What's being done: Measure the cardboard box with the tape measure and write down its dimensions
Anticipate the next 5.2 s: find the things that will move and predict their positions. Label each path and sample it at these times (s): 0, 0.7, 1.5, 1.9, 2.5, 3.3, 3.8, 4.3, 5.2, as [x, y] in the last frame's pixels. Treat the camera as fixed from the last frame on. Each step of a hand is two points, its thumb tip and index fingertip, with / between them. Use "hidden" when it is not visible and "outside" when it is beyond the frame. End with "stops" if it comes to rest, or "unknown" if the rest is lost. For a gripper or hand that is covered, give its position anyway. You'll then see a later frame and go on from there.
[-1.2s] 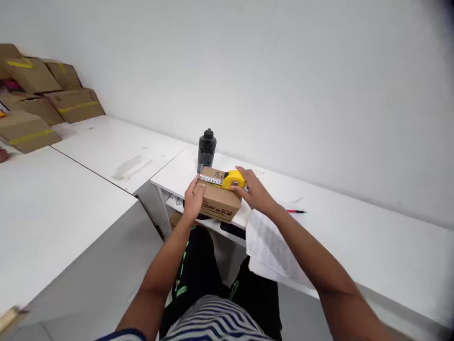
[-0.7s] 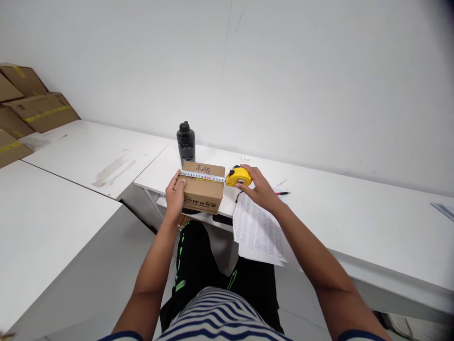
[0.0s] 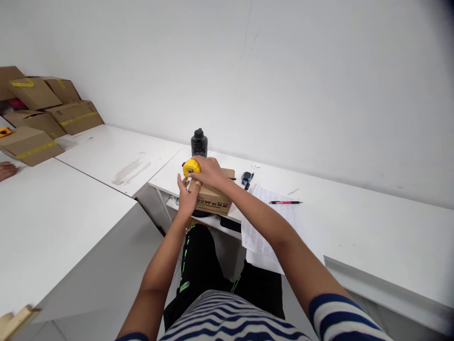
yellow tape measure: [192, 168] [264, 212] [275, 206] [276, 207] [276, 208] [275, 207] [275, 207] [275, 208] [225, 199]
small cardboard box with yellow tape: [215, 193] [211, 183] stops
red pen: [285, 202] [291, 196] [328, 229] [325, 225] [326, 227] [325, 228] [325, 228] [326, 228] [289, 201]
left hand: [198, 182]/[179, 172] [266, 211]/[263, 209] [277, 205]/[273, 202] [278, 207]/[273, 204] [278, 207]/[272, 204] [278, 208]/[271, 205] [277, 208]/[271, 205] [278, 208]/[272, 207] [211, 192]/[220, 190]
right hand: [190, 174]/[190, 162] [301, 197]/[300, 187] [312, 211]/[302, 218] [305, 215]/[320, 228] [306, 216]/[316, 230] [307, 217]/[315, 231] [308, 217]/[313, 231] [307, 214]/[303, 220] [230, 209]/[227, 194]

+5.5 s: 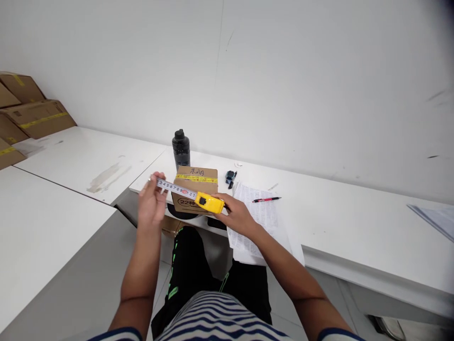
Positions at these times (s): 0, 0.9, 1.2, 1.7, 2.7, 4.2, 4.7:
yellow tape measure: [210, 203] [228, 176] [230, 177] [188, 210] [236, 183] [237, 180] [206, 167]
small cardboard box with yellow tape: [195, 188] [195, 188] [195, 188] [195, 188] [195, 189] [206, 188] [203, 194]
left hand: [155, 175]/[158, 175] [183, 174]/[174, 174] [181, 173]/[173, 178] [204, 162]/[201, 165] [210, 196]/[206, 174] [193, 178]/[191, 169] [193, 178]/[190, 169]
right hand: [215, 212]/[212, 195] [232, 180]/[231, 167] [233, 185]/[235, 171] [180, 218]/[187, 198] [241, 187]/[245, 177] [233, 186]/[235, 169] [203, 173]/[206, 157]

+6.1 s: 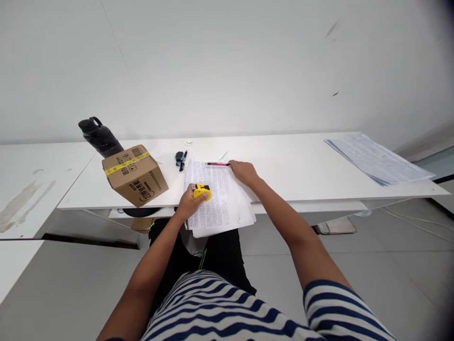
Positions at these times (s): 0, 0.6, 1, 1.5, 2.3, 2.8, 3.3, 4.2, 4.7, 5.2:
yellow tape measure: [201, 192] [205, 183] [206, 184] [206, 183] [206, 183] [206, 184] [202, 183] [94, 205] [151, 145] [151, 150]
red pen: [219, 164] [246, 183] [244, 183] [244, 185] [245, 184] [245, 185] [234, 188] [174, 204] stops
left hand: [206, 194]/[200, 191] [209, 181]/[203, 179] [210, 183]/[204, 182] [210, 182]/[204, 182] [211, 182]/[205, 181] [211, 182]/[205, 181] [207, 183]/[201, 178] [58, 226]/[75, 202] [73, 195]/[79, 197] unknown
right hand: [231, 167]/[229, 167] [231, 182]/[237, 192] [229, 185]/[237, 193] [230, 185]/[239, 194] [231, 185]/[242, 194] [232, 186]/[244, 193] [234, 179]/[233, 176] [74, 216]/[97, 179] [144, 144]/[148, 133] [144, 153]/[147, 142]

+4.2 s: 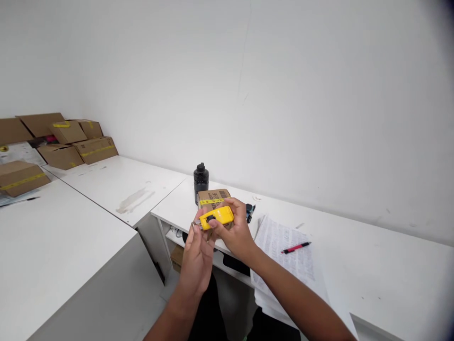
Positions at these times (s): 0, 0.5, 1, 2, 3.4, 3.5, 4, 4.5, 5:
yellow tape measure: [217, 218] [248, 187] [241, 189] [224, 217] [249, 210] [253, 212] [224, 193] [203, 199] [227, 201]
small cardboard box with yellow tape: [214, 206] [214, 206] [214, 206] [214, 206] [219, 212] [219, 212] [218, 217] [219, 224] [220, 219]
left hand: [198, 222]/[203, 210] [186, 202]/[186, 205] unknown
right hand: [210, 221]/[222, 201] [243, 184]/[245, 176] [237, 191]/[239, 182] [223, 218]/[226, 204] [245, 213]/[261, 202] [250, 211]/[265, 202] [222, 198]/[224, 183] [202, 205]/[196, 191] [225, 209]/[219, 195]

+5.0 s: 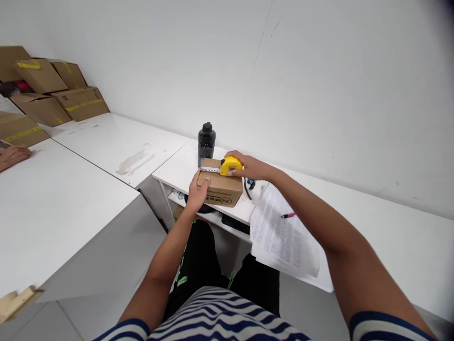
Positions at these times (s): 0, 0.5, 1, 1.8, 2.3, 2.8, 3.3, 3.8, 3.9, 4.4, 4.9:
yellow tape measure: [231, 166] [251, 170] [256, 169] [254, 166] [254, 166] [246, 167] [265, 202] [288, 213] [290, 211] stops
small cardboard box with yellow tape: [221, 184] [220, 182] [220, 181] [217, 176] [216, 175] [217, 178] [218, 173] stops
red pen: [288, 215] [288, 215] [288, 215] [297, 210] [297, 207] [321, 205] [321, 205] [345, 208] [356, 224] [344, 226] [344, 228]
stack of printed paper sheets: [282, 235] [282, 235] [282, 235] [282, 225] [281, 226] [279, 222] stops
left hand: [207, 177]/[203, 168] [208, 177]/[204, 167] [208, 176]/[204, 166] [208, 172]/[201, 162] [206, 172]/[200, 163] [208, 175]/[185, 162] [271, 203]/[269, 200] [302, 209]/[295, 211] stops
right hand: [229, 174]/[223, 159] [252, 178]/[246, 163] [256, 179]/[251, 163] [308, 211]/[300, 205] [291, 198]/[289, 184] [248, 172]/[253, 159] [295, 207]/[278, 190] [329, 198]/[320, 201] [338, 205]/[321, 211] [320, 215]/[323, 228] [321, 216]/[326, 229]

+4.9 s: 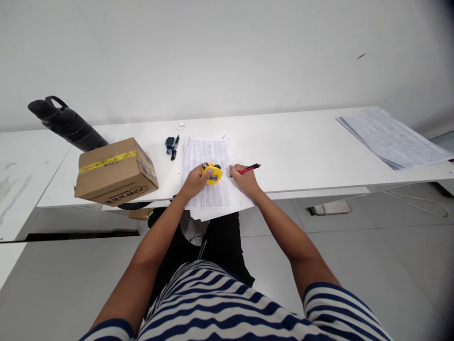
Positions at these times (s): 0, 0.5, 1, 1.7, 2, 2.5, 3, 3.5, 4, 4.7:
yellow tape measure: [212, 173] [214, 172] [212, 172] [214, 173] [213, 172] [191, 174] [134, 197] [148, 149] [146, 148] [97, 155]
red pen: [246, 170] [248, 170] [246, 169] [251, 168] [250, 169] [204, 161] stops
left hand: [212, 168]/[212, 170] [213, 168]/[213, 171] [212, 168]/[213, 171] [213, 168]/[212, 172] [212, 168]/[213, 171] [190, 185]/[190, 167] [99, 217]/[115, 212] [26, 189]/[40, 196] [85, 169]/[79, 170] [49, 169]/[68, 175]
right hand: [230, 167]/[237, 177] [231, 167]/[237, 177] [231, 167]/[237, 178] [232, 167]/[235, 177] [233, 163]/[233, 173] [215, 172]/[215, 151] [129, 209]/[101, 196] [147, 159]/[139, 138] [140, 160]/[130, 141] [92, 169]/[65, 142]

